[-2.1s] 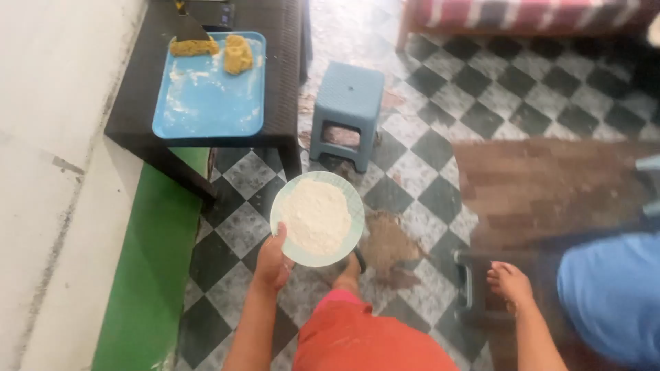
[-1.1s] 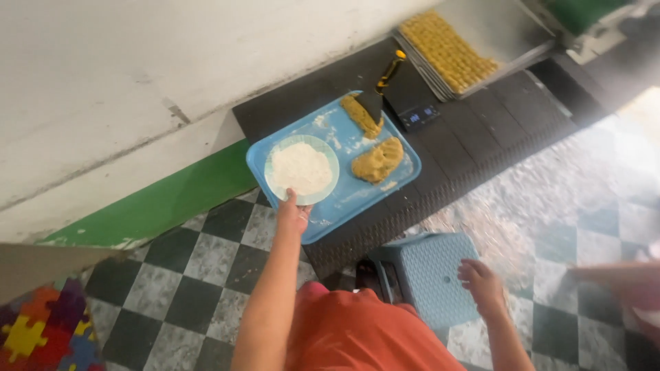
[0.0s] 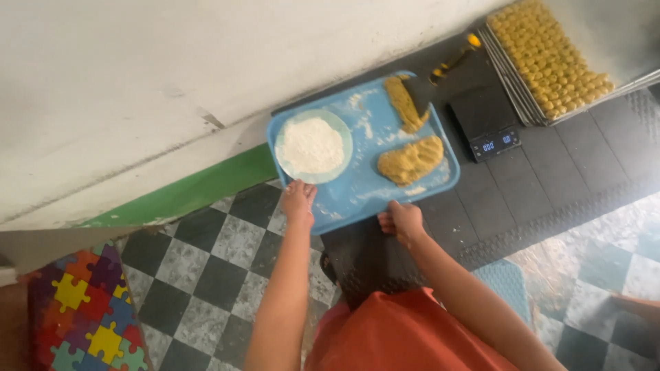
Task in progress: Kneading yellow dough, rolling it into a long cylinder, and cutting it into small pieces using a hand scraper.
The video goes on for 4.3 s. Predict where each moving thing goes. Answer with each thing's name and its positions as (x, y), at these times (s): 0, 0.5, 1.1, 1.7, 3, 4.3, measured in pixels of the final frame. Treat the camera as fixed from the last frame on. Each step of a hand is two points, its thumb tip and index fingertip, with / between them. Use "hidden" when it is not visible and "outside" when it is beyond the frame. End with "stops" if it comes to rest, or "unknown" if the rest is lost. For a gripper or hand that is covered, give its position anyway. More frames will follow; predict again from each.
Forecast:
blue plastic tray: (363, 153) (347, 140) stops
smooth lump of yellow dough: (410, 161) (410, 161) (397, 128) (379, 146) (389, 137) (372, 122)
left hand: (299, 180)/(297, 182) (327, 193)/(324, 190) (332, 197)/(326, 194) (310, 149)/(306, 137) (371, 152)/(373, 134) (361, 189)/(352, 176)
right hand: (389, 207)/(389, 210) (388, 179)/(398, 178) (370, 151)/(367, 130) (380, 145)/(375, 127) (381, 129)/(395, 121) (342, 120)/(355, 125)

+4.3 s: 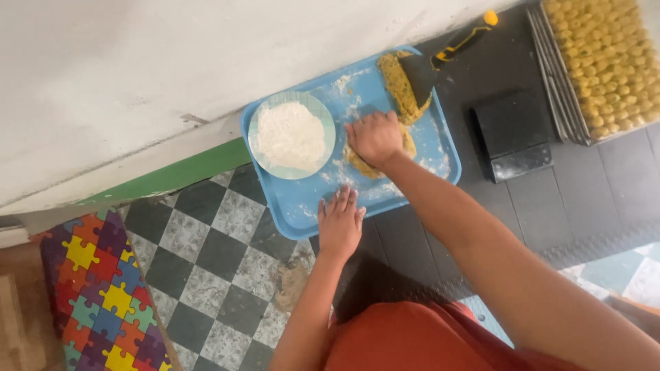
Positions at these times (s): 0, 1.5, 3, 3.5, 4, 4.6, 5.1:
smooth lump of yellow dough: (378, 150) (372, 147) (375, 125) (379, 167) (389, 165) (388, 151) (390, 170)
right hand: (347, 127)/(361, 132) (349, 140)/(346, 106) (336, 107)/(352, 98) (373, 194)/(384, 168) (363, 139)/(377, 140) (381, 196)/(378, 175) (352, 183)/(357, 162)

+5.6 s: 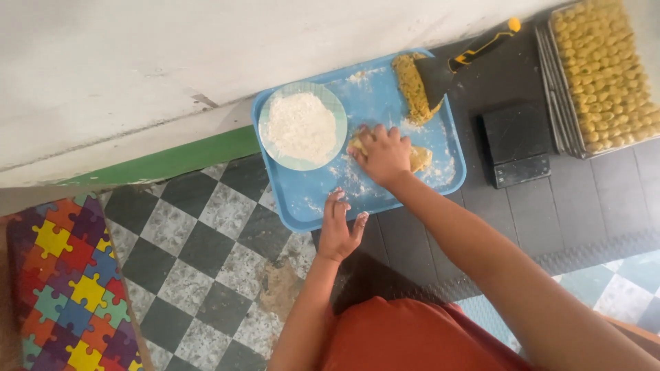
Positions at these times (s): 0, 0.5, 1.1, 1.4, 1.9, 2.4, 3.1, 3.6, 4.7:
smooth lump of yellow dough: (392, 154) (394, 171) (425, 152) (415, 154) (415, 156) (366, 169) (409, 148) (409, 148) (397, 172)
left hand: (369, 216)/(350, 208) (354, 212)/(342, 205) (360, 207)/(349, 201) (352, 227)/(331, 214) (345, 215)/(327, 215) (339, 211)/(326, 213) (340, 209)/(328, 210) stops
right hand: (352, 151)/(364, 130) (368, 204)/(365, 193) (418, 159)/(426, 134) (410, 174)/(418, 142) (404, 170)/(428, 153) (374, 164)/(383, 159) (423, 187)/(428, 191) (374, 184)/(367, 180) (377, 169)/(396, 154)

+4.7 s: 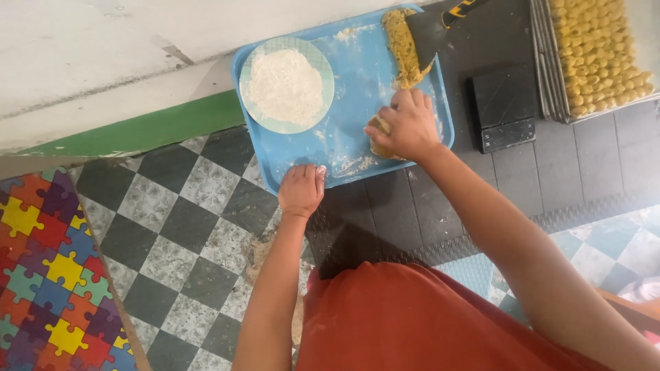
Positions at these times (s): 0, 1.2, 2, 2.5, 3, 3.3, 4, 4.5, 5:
smooth lump of yellow dough: (386, 135) (375, 146) (394, 125) (387, 128) (378, 113) (378, 125) (388, 122) (382, 121) (379, 130)
left hand: (323, 170)/(313, 176) (297, 164)/(297, 166) (306, 162)/(302, 166) (308, 163)/(304, 172) stops
right hand: (365, 131)/(385, 115) (339, 169)/(345, 163) (403, 109)/(422, 110) (356, 122)/(369, 108) (362, 120)/(374, 89) (371, 148)/(376, 131) (349, 113)/(362, 103) (353, 163)/(352, 129) (353, 129)/(360, 111)

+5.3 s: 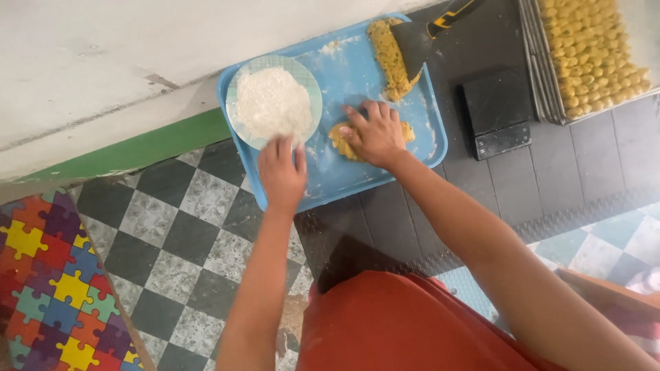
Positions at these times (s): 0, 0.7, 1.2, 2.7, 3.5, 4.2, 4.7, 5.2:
smooth lump of yellow dough: (369, 138) (380, 142) (379, 143) (372, 153) (359, 160) (361, 141) (367, 163) (364, 141)
left hand: (301, 146)/(294, 140) (353, 146)/(354, 137) (349, 128)/(350, 124) (359, 161)/(358, 144) (358, 181)/(350, 140) (356, 169)/(350, 136) (353, 175)/(348, 148) (360, 160)/(344, 136)
right hand: (344, 130)/(349, 109) (450, 149)/(443, 143) (407, 145)/(413, 132) (370, 140)/(380, 135) (357, 171)/(367, 144) (366, 155)/(372, 139) (357, 147)/(370, 144) (366, 136)/(372, 126)

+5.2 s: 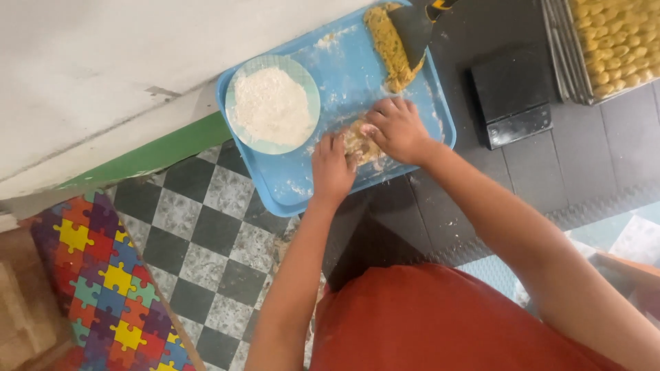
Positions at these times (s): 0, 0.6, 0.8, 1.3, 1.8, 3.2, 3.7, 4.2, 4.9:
smooth lump of yellow dough: (362, 141) (377, 140) (390, 125) (372, 155) (361, 149) (368, 142) (364, 132) (375, 141) (363, 143)
left hand: (359, 160)/(341, 138) (353, 154)/(342, 138) (357, 157)/(350, 130) (373, 185)/(359, 152) (353, 156)/(342, 140) (331, 178)/(323, 175) (333, 179)/(327, 178) (357, 158)/(350, 149) (338, 161)/(345, 148)
right hand: (363, 136)/(371, 124) (392, 146)/(398, 124) (397, 136)/(407, 109) (373, 158)/(378, 137) (344, 121)/(360, 124) (334, 135)/(348, 131) (333, 107)/(340, 101) (386, 144)/(402, 125) (350, 126)/(355, 114)

